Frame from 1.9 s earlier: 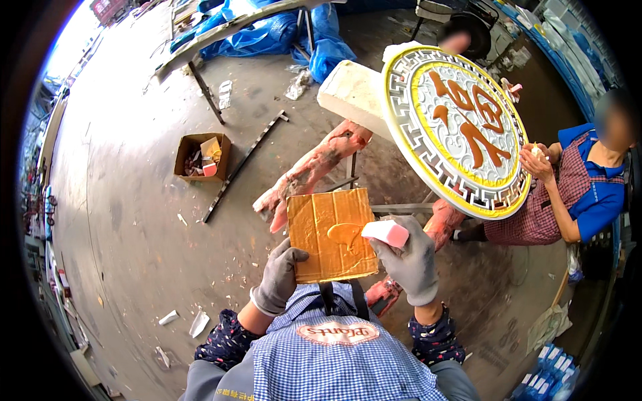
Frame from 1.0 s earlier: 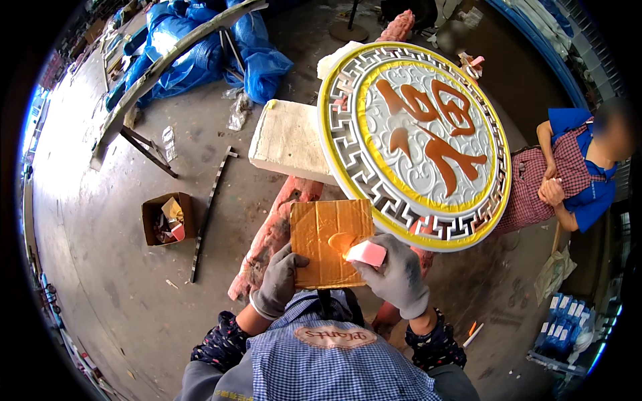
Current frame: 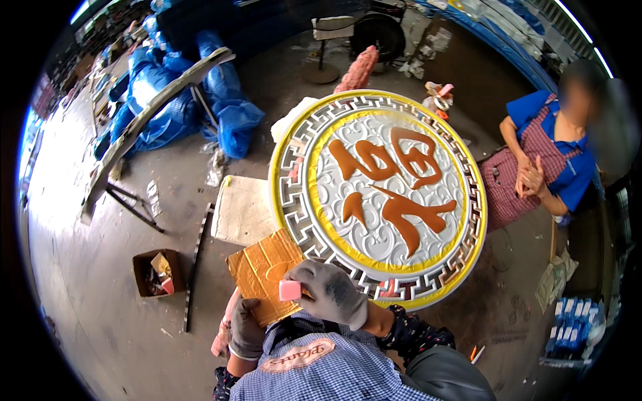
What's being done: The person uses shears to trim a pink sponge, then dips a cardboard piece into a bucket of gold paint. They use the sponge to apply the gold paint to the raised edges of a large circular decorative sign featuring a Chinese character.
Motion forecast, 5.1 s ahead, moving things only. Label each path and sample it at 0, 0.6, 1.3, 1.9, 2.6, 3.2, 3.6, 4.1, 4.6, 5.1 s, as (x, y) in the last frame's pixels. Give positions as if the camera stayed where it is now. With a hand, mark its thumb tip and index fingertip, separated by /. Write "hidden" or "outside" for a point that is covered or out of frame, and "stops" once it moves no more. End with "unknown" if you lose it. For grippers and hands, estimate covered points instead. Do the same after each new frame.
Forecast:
gold-painted cardboard square: (267, 274) (269, 276) (266, 281) (271, 276) (256, 280) (253, 277) (250, 276) stops
pink sponge block: (291, 290) (300, 261) (283, 288) (311, 250) (306, 209) (303, 207) (305, 209) (296, 210) (306, 209) (334, 216)
left hand: (255, 302)/(262, 279) (244, 294)/(257, 286) (242, 297)/(255, 292) (246, 292)/(260, 287) (237, 302)/(244, 294) (231, 297)/(241, 289) (233, 296)/(237, 289) (232, 298)/(238, 290) (228, 303)/(234, 293) (224, 293)/(233, 285)
right hand: (293, 296)/(290, 277) (292, 280)/(293, 262) (287, 295)/(278, 279) (306, 260)/(308, 255) (305, 219)/(304, 203) (303, 218)/(301, 203) (305, 219)/(302, 204) (298, 217)/(296, 202) (303, 219)/(304, 203) (333, 221)/(333, 214)

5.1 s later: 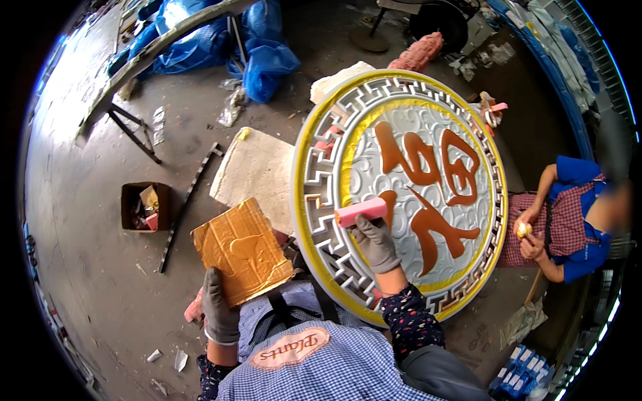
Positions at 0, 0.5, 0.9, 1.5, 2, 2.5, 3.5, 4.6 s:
pink sponge block: (361, 212) (330, 194) (317, 195) (317, 193) (323, 220) (326, 232) (335, 212) (319, 221)
left hand: (212, 272)/(224, 261) (218, 280)/(225, 269) (224, 293)/(216, 279) (214, 284)/(223, 273) (213, 284)/(223, 275) (217, 284)/(225, 274) (220, 282)/(227, 273) (217, 286)/(221, 274)
right hand: (359, 217)/(360, 208) (324, 208)/(331, 189) (313, 204)/(315, 187) (314, 206)/(315, 188) (322, 231)/(320, 214) (330, 239)/(322, 221) (335, 221)/(329, 205) (325, 227)/(317, 212)

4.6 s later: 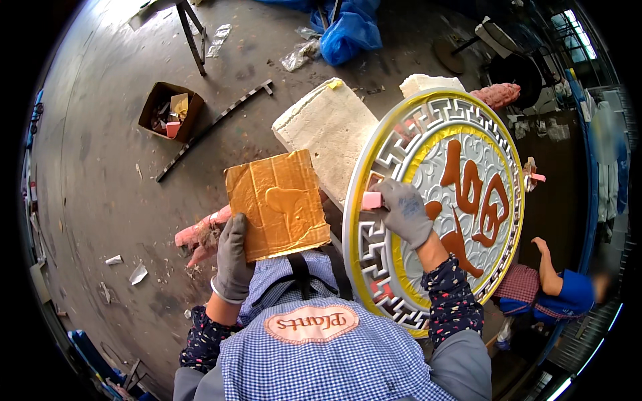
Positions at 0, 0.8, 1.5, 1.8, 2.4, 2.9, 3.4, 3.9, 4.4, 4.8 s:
gold-painted cardboard square: (277, 205) (276, 204) (283, 202) (282, 203) (281, 203) (298, 203) (303, 206) (302, 207) (287, 204) (288, 203)
pink sponge block: (372, 200) (391, 192) (390, 208) (398, 191) (402, 191) (376, 205) (341, 220) (395, 205) (414, 166) (406, 178)
left hand: (238, 223)/(245, 211) (240, 220)/(248, 210) (242, 218)/(252, 208) (244, 219)/(254, 209) (243, 219)/(252, 209) (261, 210)/(274, 202) (265, 211)/(281, 204) (261, 212)/(275, 206) (254, 223)/(256, 204) (255, 224)/(256, 204)
right hand: (375, 209)/(375, 191) (384, 201)/(393, 186) (389, 213)/(396, 198) (391, 199)/(400, 184) (395, 197)/(400, 181) (364, 214)/(374, 193) (337, 230)/(339, 207) (385, 215)/(387, 201) (403, 173)/(414, 160) (399, 185)/(408, 170)

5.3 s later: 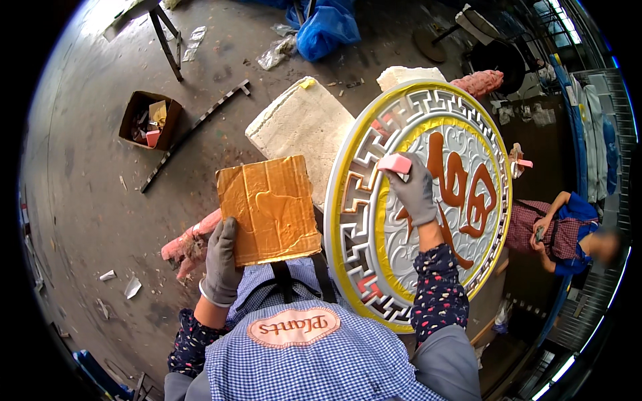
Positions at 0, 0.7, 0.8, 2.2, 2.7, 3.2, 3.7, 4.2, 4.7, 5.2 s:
gold-painted cardboard square: (269, 211) (270, 209) (269, 209) (267, 208) (263, 208) (260, 207) stops
pink sponge block: (394, 163) (392, 164) (390, 165) (372, 177) (370, 176) (377, 173) (366, 161) (374, 158) (355, 196) (360, 175)
left hand: (230, 226)/(242, 216) (228, 220)/(242, 213) (226, 219)/(242, 213) (244, 241)/(232, 212) (238, 240)/(232, 214) (233, 232)/(229, 212) (234, 236)/(228, 212) (219, 226)/(225, 211) (234, 240)/(223, 214) (234, 244)/(223, 214)
right hand: (385, 174)/(395, 158) (382, 174)/(393, 159) (381, 174)/(392, 159) (374, 185)/(375, 169) (368, 185)/(375, 170) (371, 184)/(381, 170) (360, 173)/(373, 149) (364, 171)/(376, 154) (354, 202)/(354, 183) (357, 185)/(360, 166)

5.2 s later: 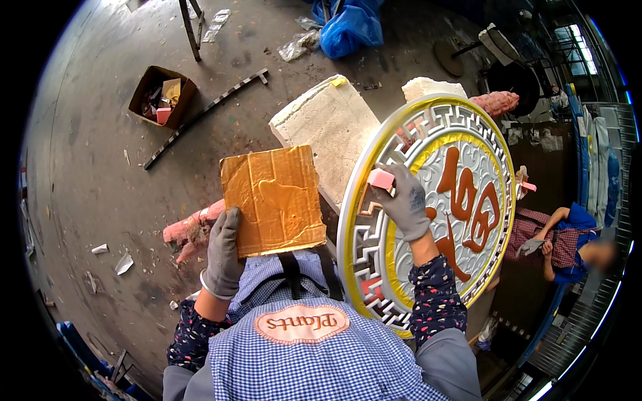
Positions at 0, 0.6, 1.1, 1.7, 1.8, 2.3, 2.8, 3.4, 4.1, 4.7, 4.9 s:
gold-painted cardboard square: (273, 200) (273, 202) (275, 203) (276, 207) (278, 207) (280, 208) (277, 207) (276, 207) (276, 208) (286, 215) (291, 217)
pink sponge block: (380, 179) (378, 187) (370, 212) (377, 228) (367, 227) (388, 187) (377, 205) (389, 189) (387, 191) (385, 198) (397, 204)
left hand: (244, 233)/(238, 202) (234, 219)/(240, 205) (236, 217)/(247, 206) (235, 218)/(249, 207) (236, 217)/(250, 206) (244, 228)/(251, 211) (240, 226)/(250, 211) (244, 234)/(245, 212) (235, 218)/(249, 207) (247, 224)/(261, 217) (254, 224)/(266, 217)
right hand: (376, 189)/(382, 171) (373, 194)/(379, 176) (370, 221)/(370, 202) (371, 233)/(377, 213) (365, 232)/(368, 213) (379, 193)/(392, 179) (373, 210)/(377, 194) (383, 199)/(389, 182) (385, 198)/(390, 183) (378, 207)/(389, 192) (387, 214)/(398, 201)

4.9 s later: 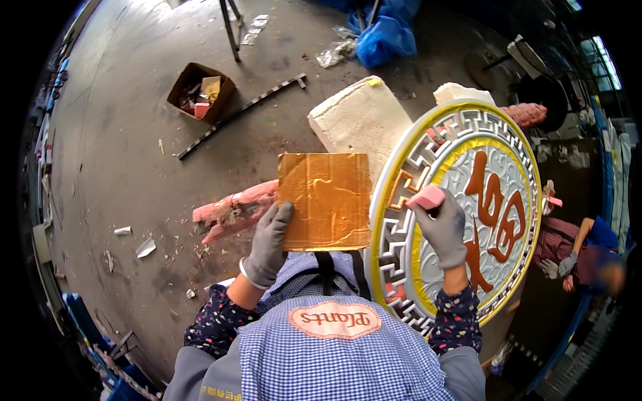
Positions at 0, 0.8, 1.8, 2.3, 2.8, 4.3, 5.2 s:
gold-painted cardboard square: (323, 202) (338, 209) (328, 198) (329, 198) (324, 199) (330, 203) (333, 206)
pink sponge block: (425, 197) (351, 241) (446, 170) (423, 218) (452, 164) (430, 224) (425, 237)
left hand: (286, 203)/(299, 200) (301, 209)/(313, 204) (290, 199)/(303, 197) (291, 198)/(304, 194) (286, 200)/(299, 198) (291, 202)/(306, 201) (297, 207)/(309, 204)
right hand: (415, 206)/(426, 195) (350, 251)/(354, 230) (436, 176)/(448, 163) (420, 225)/(423, 208) (443, 168)/(454, 158) (425, 232)/(430, 215) (422, 242)/(426, 227)

